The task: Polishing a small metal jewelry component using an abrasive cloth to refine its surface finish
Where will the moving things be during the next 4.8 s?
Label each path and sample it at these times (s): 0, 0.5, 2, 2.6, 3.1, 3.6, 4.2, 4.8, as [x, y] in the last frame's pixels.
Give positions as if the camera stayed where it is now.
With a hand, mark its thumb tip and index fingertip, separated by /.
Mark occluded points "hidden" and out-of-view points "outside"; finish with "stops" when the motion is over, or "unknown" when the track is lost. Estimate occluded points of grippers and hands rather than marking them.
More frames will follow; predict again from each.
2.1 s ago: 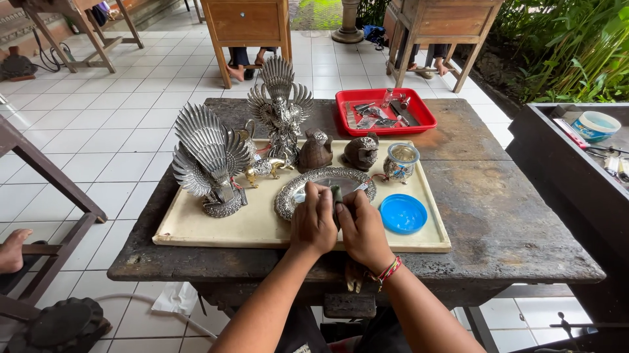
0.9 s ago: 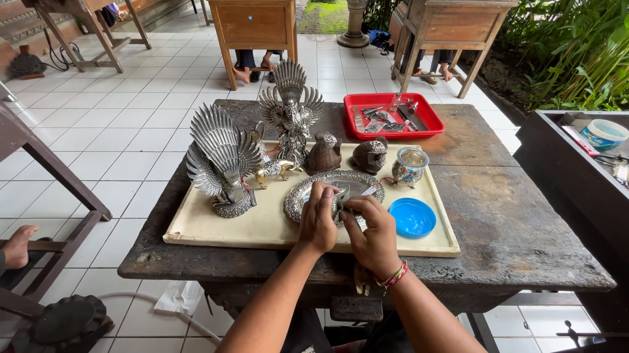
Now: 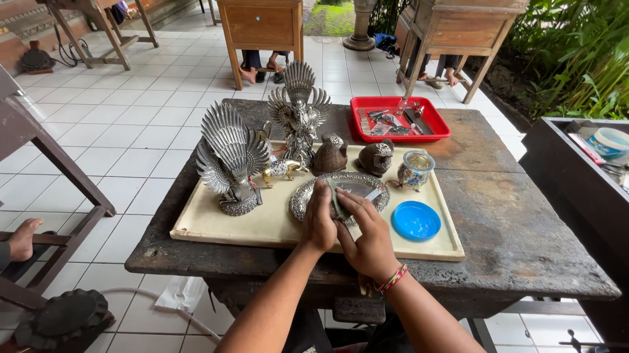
small round silver lid: [339, 204] [336, 202] [344, 207] [358, 218] [363, 209] stops
green abrasive cloth: [335, 201] [332, 195] [341, 203] [345, 206] [349, 201] stops
left hand: [324, 189]/[334, 195] [330, 185]/[337, 196] [335, 187]/[341, 196] [350, 200]/[353, 213] [358, 206]/[347, 214] [358, 201]/[352, 208] [357, 196]/[361, 203] [359, 198]/[360, 199]
right hand: [337, 219]/[338, 197] [337, 227]/[335, 194] [342, 223]/[343, 208] [366, 221]/[363, 207] [371, 212]/[373, 205] [362, 210]/[363, 191] [354, 209]/[351, 194] [361, 212]/[361, 203]

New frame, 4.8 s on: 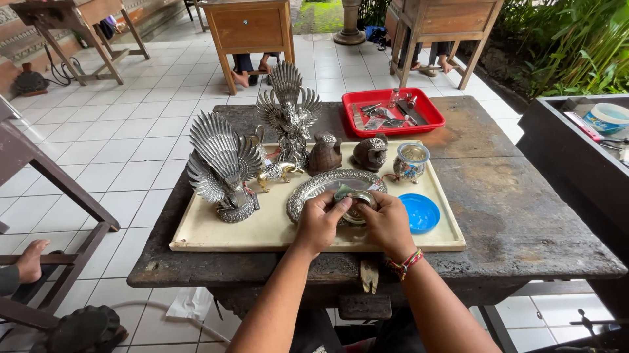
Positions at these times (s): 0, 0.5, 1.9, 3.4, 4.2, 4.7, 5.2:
green abrasive cloth: [343, 194] [342, 196] [337, 193] [340, 199] [344, 212] [346, 204] [349, 220]
left hand: [353, 195]/[354, 195] [356, 194]/[356, 206] [347, 195]/[349, 201] [327, 191]/[347, 198] [348, 200]/[351, 198] [343, 196]/[346, 188] [353, 209]/[356, 204]
right hand: [358, 208]/[358, 199] [354, 205]/[358, 201] [356, 199]/[368, 205] [356, 200]/[370, 207] [355, 202]/[364, 205] stops

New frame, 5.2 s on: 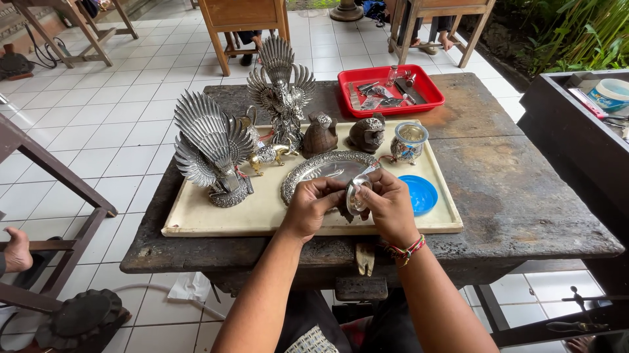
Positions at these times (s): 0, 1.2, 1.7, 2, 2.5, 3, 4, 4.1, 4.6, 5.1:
green abrasive cloth: [346, 203] [343, 191] [342, 193] [342, 193] [346, 193] [344, 191] stops
left hand: [350, 192]/[353, 187] [341, 183]/[340, 182] [340, 183]/[338, 185] [340, 186]/[338, 186] [342, 186]/[340, 185] [340, 183]/[338, 183] stops
right hand: [354, 186]/[360, 189] [358, 180]/[350, 163] [354, 185]/[349, 166] [348, 198]/[349, 165] [354, 177]/[345, 167] [364, 174]/[352, 164] [363, 173]/[353, 164] [352, 180]/[347, 168] [349, 187]/[346, 168] [343, 204]/[348, 165]

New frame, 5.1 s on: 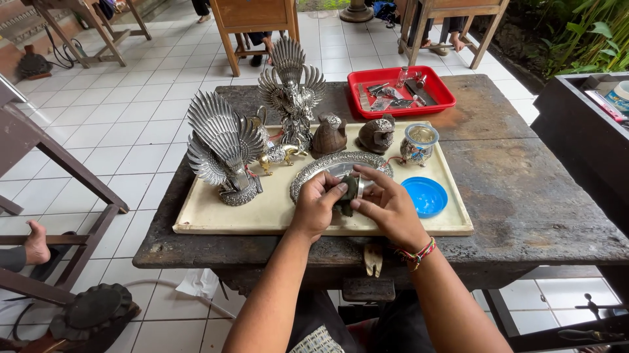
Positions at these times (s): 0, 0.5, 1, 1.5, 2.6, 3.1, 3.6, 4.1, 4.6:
green abrasive cloth: [348, 192] [347, 192] [347, 190] [347, 192] [350, 189] [346, 191] [346, 193] [354, 183] [343, 178]
right hand: [350, 205]/[355, 165] [349, 204]/[353, 162] [347, 207]/[355, 160] [366, 184]/[362, 158] [354, 191]/[354, 169] [347, 205]/[353, 164] [345, 210]/[350, 169] [356, 201]/[362, 160] [352, 205]/[359, 165]

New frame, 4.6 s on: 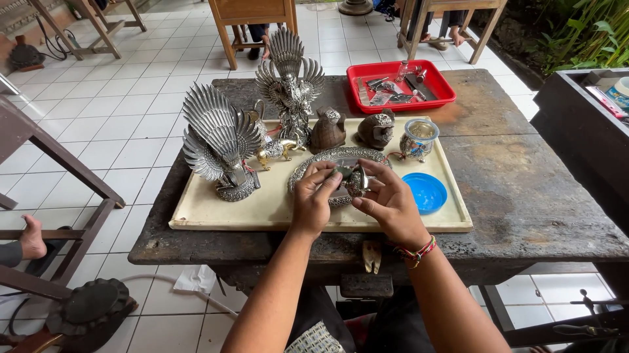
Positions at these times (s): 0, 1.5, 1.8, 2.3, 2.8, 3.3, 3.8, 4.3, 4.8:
small round silver lid: [358, 182] [367, 175] [369, 174] [366, 176] [366, 182] [374, 175] [373, 176] [367, 176] [359, 183]
green abrasive cloth: [342, 174] [349, 178] [360, 171] [356, 177] [348, 188] [354, 191] [359, 185] [354, 184] [351, 188]
left hand: [341, 175]/[347, 178] [363, 194]/[360, 173] [362, 195]/[366, 171] [359, 190]/[362, 172] [359, 183]/[356, 180] [373, 199]/[365, 171] [381, 208]/[366, 161] [380, 206]/[360, 154] [380, 211]/[363, 159]
right hand: [351, 201]/[358, 160] [366, 184]/[373, 159] [354, 184]/[360, 157] [355, 188]/[364, 162] [364, 182]/[367, 175] [373, 172]/[379, 176] [367, 175]/[375, 176] [362, 174]/[368, 174] [350, 183]/[357, 179]

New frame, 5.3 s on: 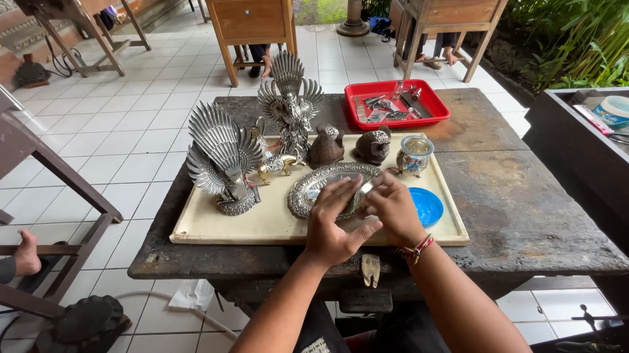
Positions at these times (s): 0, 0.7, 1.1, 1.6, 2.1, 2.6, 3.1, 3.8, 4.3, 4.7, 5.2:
small round silver lid: [365, 195] [366, 194] [365, 192] [373, 189] [372, 190] [370, 192] [367, 189] [371, 191] [370, 185] [371, 184] [380, 180]
green abrasive cloth: [354, 202] [356, 200] [355, 202] [362, 202] [363, 203] [361, 205] [362, 205] [362, 205] [365, 204] [367, 205] [378, 210]
left hand: [381, 224]/[362, 179] [383, 232]/[361, 177] [385, 230]/[360, 174] [388, 232]/[366, 176] [388, 232]/[369, 178] [386, 230]/[363, 173] [390, 233]/[363, 171] [387, 228]/[363, 171] [391, 232]/[365, 171] [394, 235]/[366, 172] [395, 241]/[376, 180]
right hand: [365, 195]/[369, 188] [361, 197]/[367, 195] [362, 194]/[368, 194] [371, 184]/[378, 186] [370, 184]/[376, 189] [363, 189]/[367, 195] [361, 192]/[366, 195] [358, 193]/[367, 199] [363, 186]/[370, 193] [366, 186]/[372, 191] [371, 180]/[378, 183]

